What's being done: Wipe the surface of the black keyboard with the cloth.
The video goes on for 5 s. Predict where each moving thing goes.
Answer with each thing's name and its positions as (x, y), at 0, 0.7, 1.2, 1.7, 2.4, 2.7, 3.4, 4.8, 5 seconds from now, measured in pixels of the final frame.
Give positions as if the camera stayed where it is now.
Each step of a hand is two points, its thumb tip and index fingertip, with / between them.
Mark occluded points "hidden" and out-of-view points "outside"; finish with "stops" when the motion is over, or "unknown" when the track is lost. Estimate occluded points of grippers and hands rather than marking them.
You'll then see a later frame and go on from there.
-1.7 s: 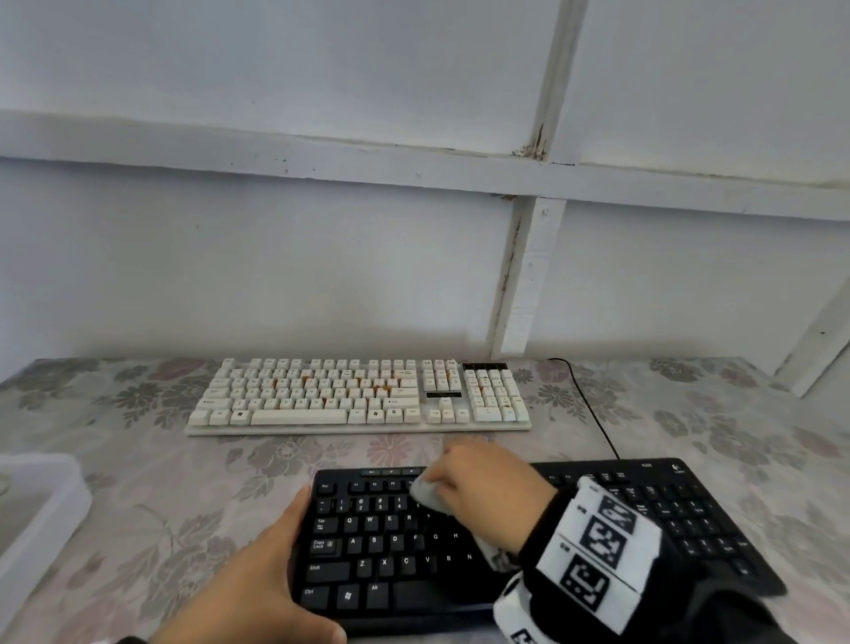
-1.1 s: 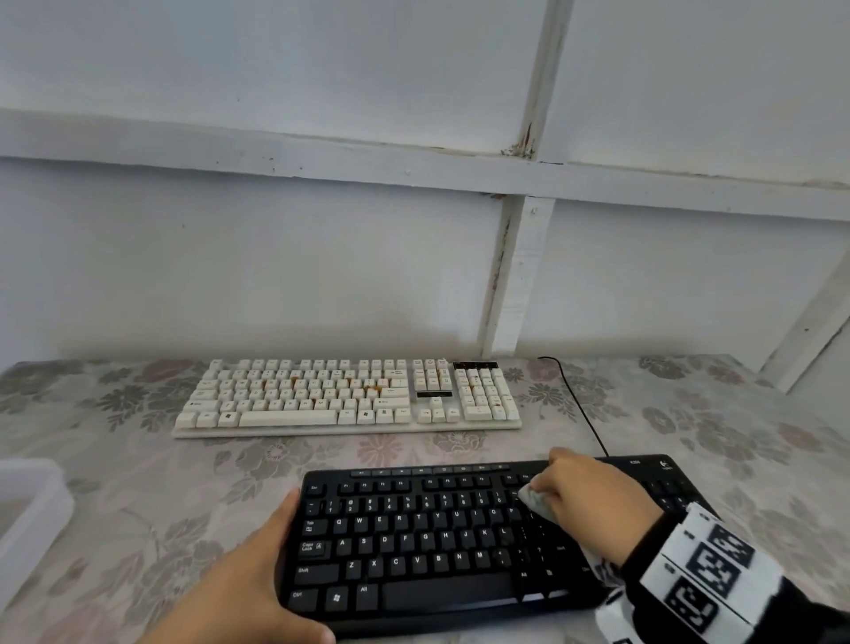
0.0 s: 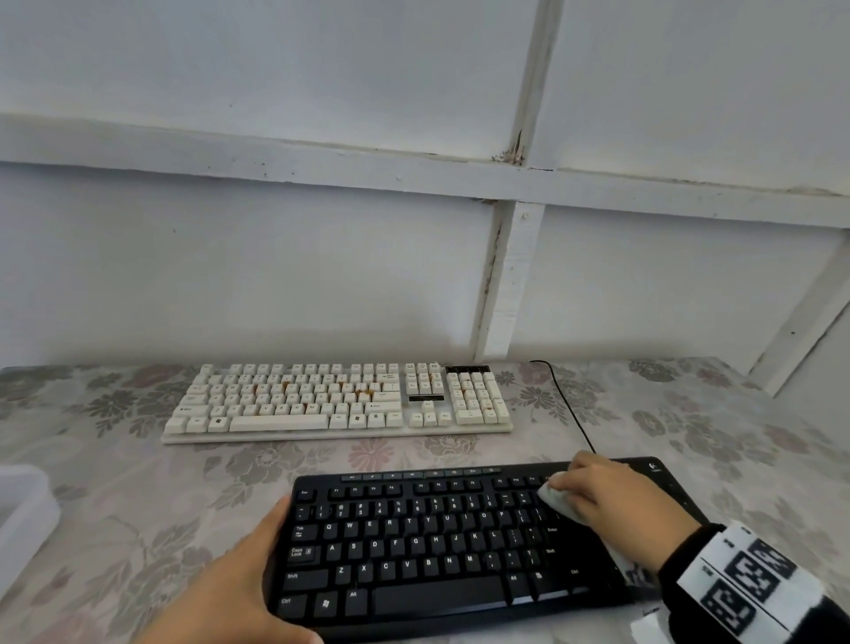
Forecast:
grey cloth: (559, 501) (575, 493) (637, 484) (622, 488) (336, 526) (291, 546) (312, 530) (399, 533) (455, 525)
left hand: (322, 642)/(302, 482) (323, 642)/(305, 485) (323, 642)/(302, 487) outside/(305, 483) (336, 620)/(328, 485) (330, 541)/(320, 461) (335, 631)/(329, 468) outside/(312, 489) outside/(313, 494)
right hand: (561, 486)/(544, 490) (580, 479)/(562, 483) (630, 466)/(639, 484) (611, 471)/(608, 482) (350, 503)/(331, 507) (302, 536)/(304, 530) (314, 514)/(329, 512) (420, 517)/(414, 533) (467, 517)/(453, 527)

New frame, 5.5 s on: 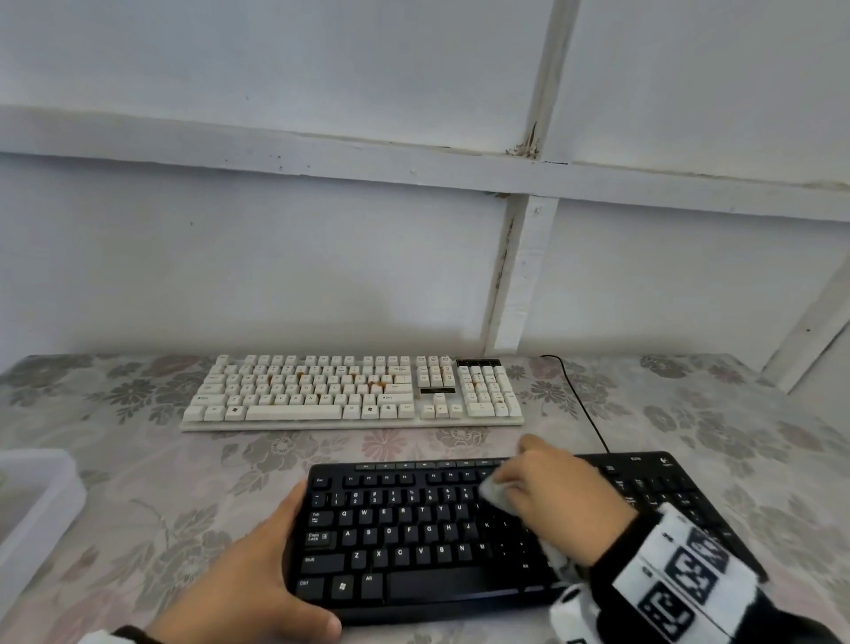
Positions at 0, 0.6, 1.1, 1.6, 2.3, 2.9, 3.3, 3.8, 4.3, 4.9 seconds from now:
grey cloth: (498, 494) (569, 513) (520, 515) (609, 506) (584, 513) (605, 506) (679, 493) (318, 536) (450, 532) (314, 552)
left hand: (342, 639)/(335, 474) (341, 630)/(321, 472) (339, 643)/(325, 474) (342, 638)/(317, 477) unknown
right hand: (480, 480)/(477, 481) (563, 490)/(569, 521) (517, 499)/(500, 507) (610, 494)/(598, 504) (585, 505)/(567, 507) (605, 498)/(581, 497) (673, 477)/(662, 482) (326, 517)/(314, 521) (463, 523)/(441, 533) (323, 535)/(321, 533)

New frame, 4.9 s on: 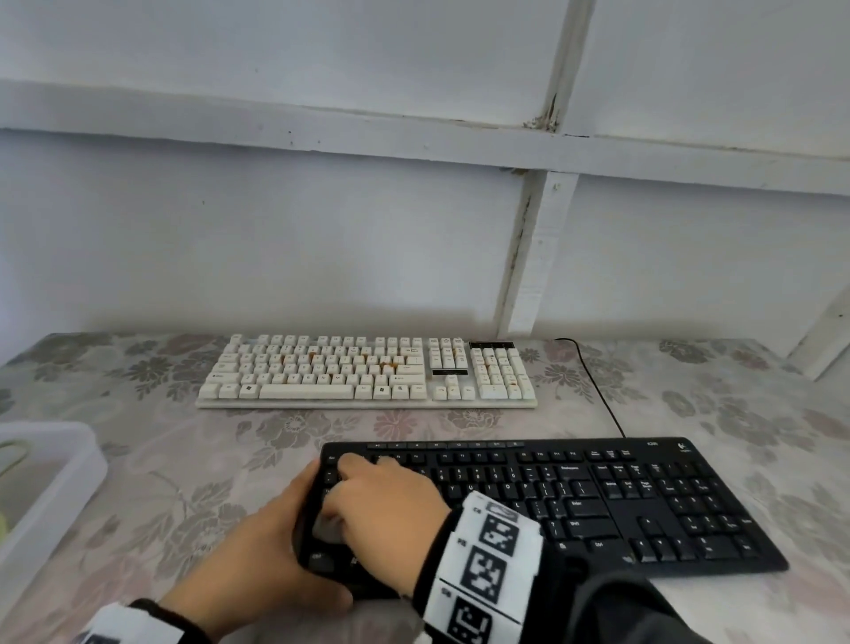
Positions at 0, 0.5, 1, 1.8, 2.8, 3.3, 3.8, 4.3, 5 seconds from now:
grey cloth: (327, 527) (407, 504) (464, 510) (498, 523) (646, 513) (696, 500) (761, 515) (743, 517) (333, 563)
left hand: (355, 588)/(341, 448) (352, 620)/(344, 453) (353, 620)/(339, 463) (354, 620)/(344, 469) (348, 625)/(337, 465) (345, 632)/(339, 469) (348, 624)/(337, 466) (346, 621)/(339, 469) (353, 605)/(341, 460)
right hand: (335, 511)/(334, 509) (401, 490)/(394, 498) (465, 499)/(446, 503) (494, 516)/(469, 508) (642, 516)/(619, 516) (696, 489)/(669, 484) (746, 504)/(733, 513) (738, 507)/(716, 504) (338, 552)/(316, 555)

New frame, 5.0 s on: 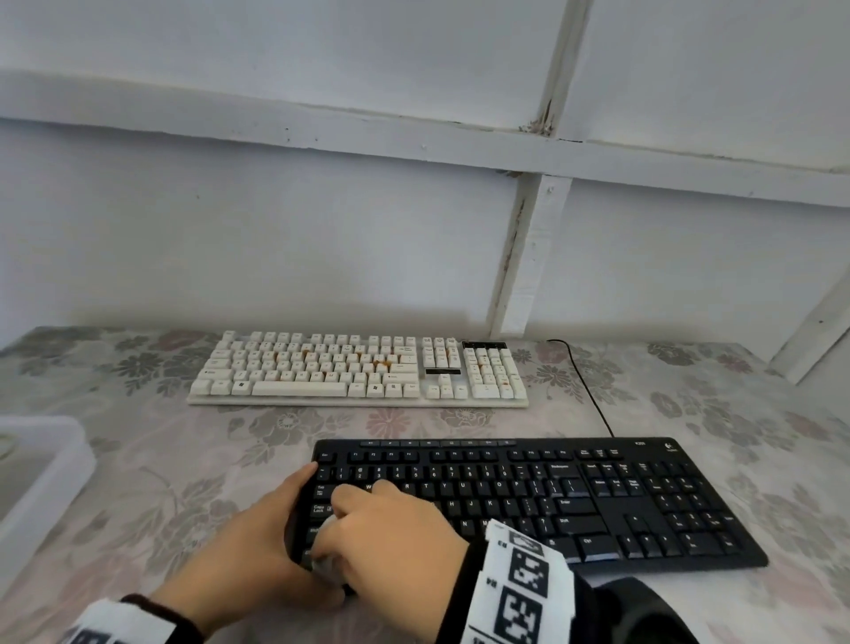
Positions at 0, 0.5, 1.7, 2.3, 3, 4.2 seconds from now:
black keyboard: (513, 510) (509, 511) (516, 509) (511, 510) (511, 511) (531, 513)
grey cloth: (325, 558) (493, 548) (557, 536) (694, 539) (781, 550) (458, 558)
left hand: (344, 599)/(334, 456) (343, 617)/(329, 459) (340, 621)/(334, 464) (334, 632)/(330, 467) (335, 628)/(329, 464) (347, 617)/(332, 461)
right hand: (330, 547)/(309, 550) (491, 542)/(464, 531) (548, 550)/(514, 534) (692, 559)/(683, 570) (784, 565)/(761, 563) (465, 553)/(422, 539)

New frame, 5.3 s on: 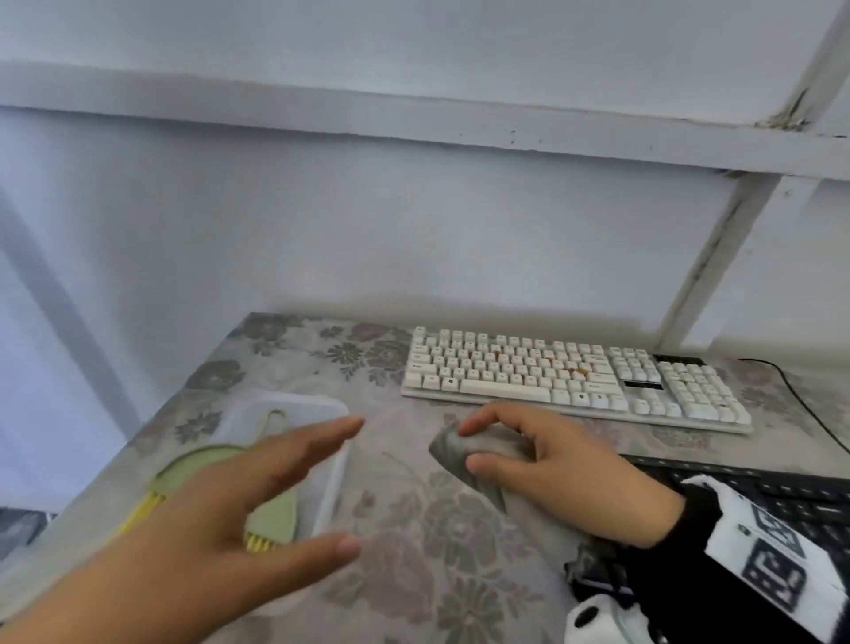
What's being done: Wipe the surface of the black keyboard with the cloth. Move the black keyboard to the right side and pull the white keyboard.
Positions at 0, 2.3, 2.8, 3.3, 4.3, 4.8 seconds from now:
grey cloth: (475, 462) (285, 517) (295, 494) (295, 494) hidden hidden
left hand: (352, 593)/(360, 405) (9, 591)/(139, 494) (49, 460)/(131, 364) (550, 576)/(513, 419) unknown
right hand: (462, 453)/(454, 432) (308, 447)/(289, 433) (320, 468)/(328, 398) (739, 507)/(712, 442) unknown

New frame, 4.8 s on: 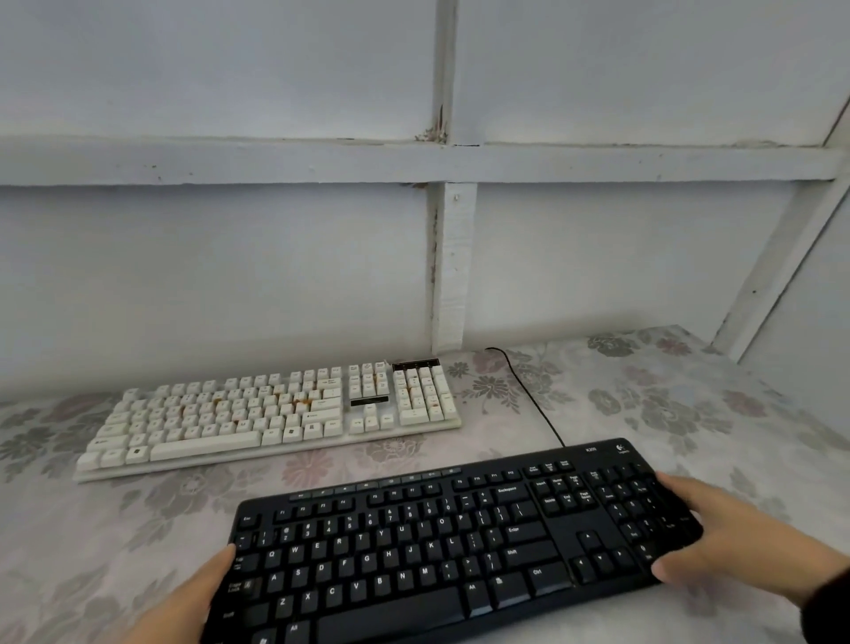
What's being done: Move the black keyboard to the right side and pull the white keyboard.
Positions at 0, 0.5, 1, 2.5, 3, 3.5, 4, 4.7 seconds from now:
black keyboard: hidden hidden (624, 426) (583, 380) (603, 375) stops
white keyboard: (276, 417) (276, 417) (276, 417) (276, 417) (276, 417) (281, 412) (270, 417) (266, 505)

